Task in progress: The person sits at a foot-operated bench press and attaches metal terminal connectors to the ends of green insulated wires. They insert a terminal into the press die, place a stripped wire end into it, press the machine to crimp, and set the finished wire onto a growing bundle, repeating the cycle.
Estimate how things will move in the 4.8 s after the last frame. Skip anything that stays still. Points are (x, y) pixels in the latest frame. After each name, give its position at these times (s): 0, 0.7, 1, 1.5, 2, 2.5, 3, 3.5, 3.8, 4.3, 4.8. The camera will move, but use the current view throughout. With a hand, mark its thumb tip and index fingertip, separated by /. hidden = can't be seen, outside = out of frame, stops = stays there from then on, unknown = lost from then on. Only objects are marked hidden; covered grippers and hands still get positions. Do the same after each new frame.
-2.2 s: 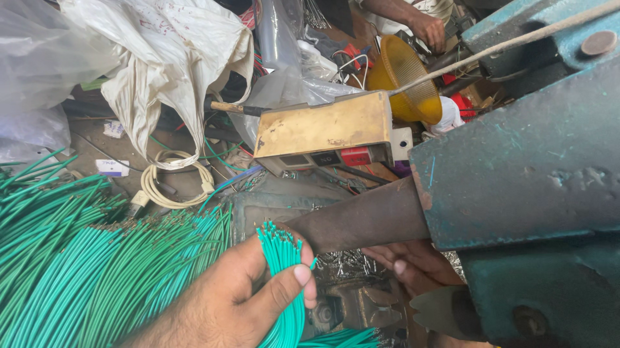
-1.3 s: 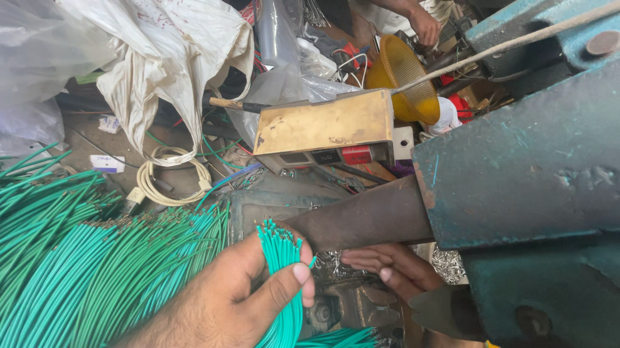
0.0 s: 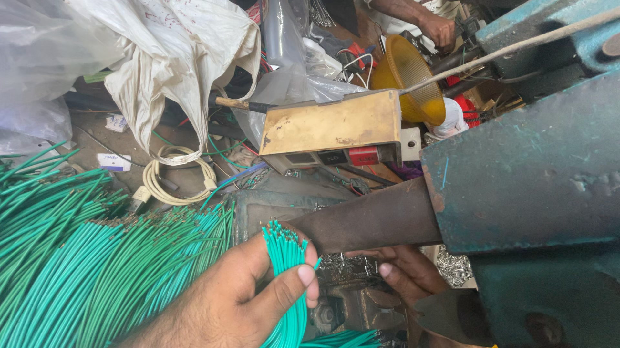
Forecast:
right hand: (385, 269)/(368, 249) (389, 264)/(377, 226) (371, 263)/(356, 237) (389, 272)/(377, 224) (388, 274)/(372, 236) (390, 272)/(373, 259) (397, 272)/(379, 255) (395, 272)/(378, 253) (379, 278)/(359, 262) (378, 278)/(356, 267) (370, 288)/(347, 267)

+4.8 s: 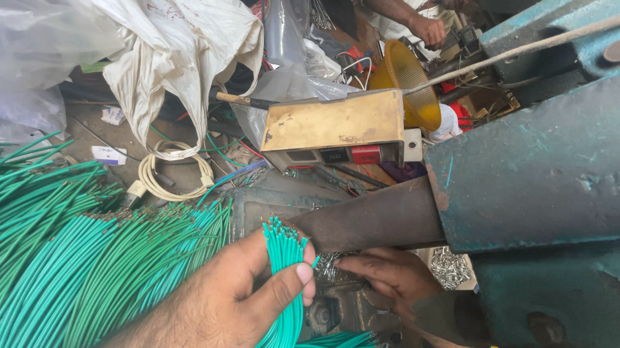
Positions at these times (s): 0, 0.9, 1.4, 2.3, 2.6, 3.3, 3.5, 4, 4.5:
bundle of green wires with stripped ends: (288, 282) (291, 283) (285, 298) (263, 291) (253, 285) (262, 291) (264, 292) (267, 300) (275, 307)
small silver terminal: hidden hidden hidden (344, 259) (324, 253) (315, 251) (313, 251) (334, 269) hidden
left hand: (305, 274)/(306, 277) (308, 275)/(312, 273) (306, 262)/(311, 257) (319, 275)/(308, 274) (312, 263)/(305, 262) (324, 267)/(311, 267) (321, 269)/(309, 268) (321, 284)/(313, 276) (331, 293)/(313, 293)
right hand: (364, 291)/(342, 269) (352, 270)/(345, 263) (378, 265)/(382, 253) (355, 268)/(349, 256) (332, 257)/(327, 246) (326, 258)/(322, 249) (324, 258)/(321, 250) (348, 291)/(345, 282) (351, 321)/(352, 315)

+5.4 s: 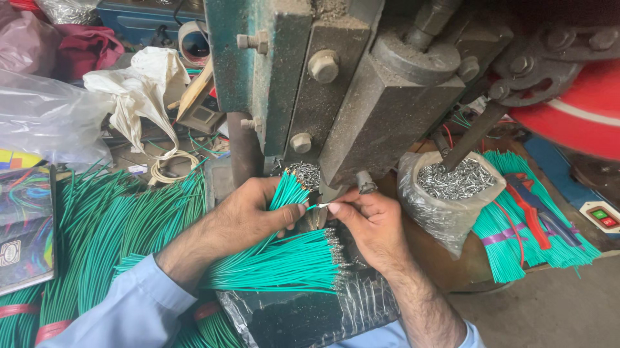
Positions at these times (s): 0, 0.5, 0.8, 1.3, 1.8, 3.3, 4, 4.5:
left hand: (304, 211)/(302, 216) (304, 212)/(299, 219) (302, 211)/(297, 217) (309, 228)/(307, 229) (309, 218)/(305, 222) (310, 217)/(309, 218) (307, 211)/(309, 213) (308, 210)/(310, 213)
right hand: (335, 206)/(331, 202) (331, 209)/(329, 205) (336, 217)/(331, 207) (353, 256)/(352, 251) (339, 208)/(334, 198) (359, 231)/(354, 226) (331, 208)/(329, 205) (329, 211)/(326, 205)

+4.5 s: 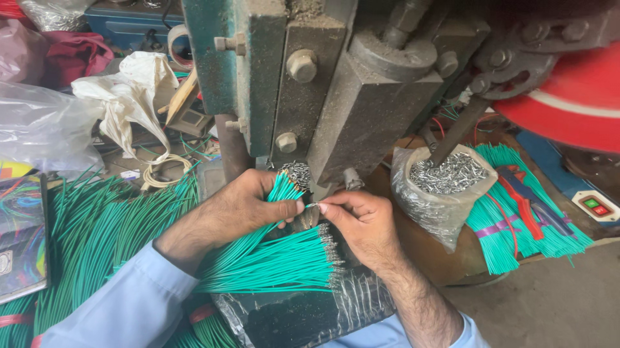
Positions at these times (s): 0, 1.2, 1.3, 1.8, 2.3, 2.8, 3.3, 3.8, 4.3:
pinch of silver terminals: hidden (393, 229) (372, 267) (358, 260) stops
right hand: (323, 209)/(321, 203) (397, 229)/(386, 228) (372, 262)/(367, 259) (373, 227)/(369, 226) (334, 207)/(330, 202) (329, 209)/(328, 207) (348, 240)/(349, 229) (342, 207)/(335, 200) (328, 211)/(326, 208)

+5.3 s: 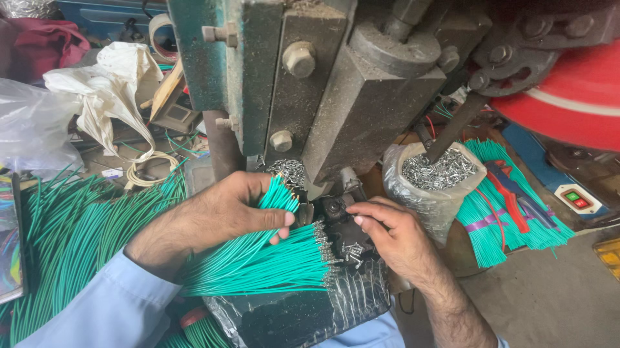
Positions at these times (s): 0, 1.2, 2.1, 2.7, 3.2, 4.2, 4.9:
small silver terminal: hidden hidden hidden hidden hidden (339, 202) (311, 205)
left hand: (293, 223)/(287, 228) (298, 211)/(295, 217) (300, 214)/(301, 221) (296, 212)/(297, 217) stops
right hand: (361, 222)/(354, 215) (318, 208)/(315, 205) (347, 240)/(346, 230) (333, 207)/(329, 199) (322, 207)/(319, 205) (347, 203)/(343, 196) (320, 207)/(317, 206)

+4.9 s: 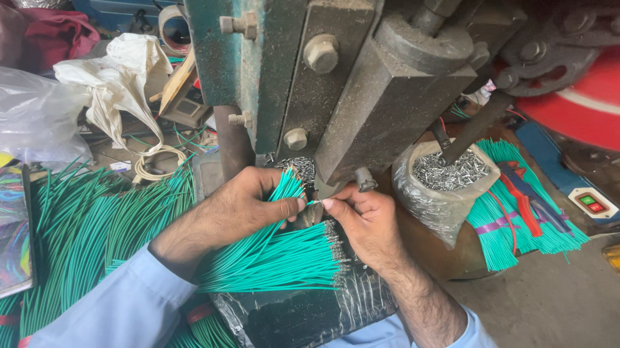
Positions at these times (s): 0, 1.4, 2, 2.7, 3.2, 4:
right hand: (328, 204)/(325, 204) (335, 203)/(330, 200) (331, 209)/(326, 204) (356, 264)/(357, 257) (358, 204)/(351, 199) (332, 205)/(329, 204)

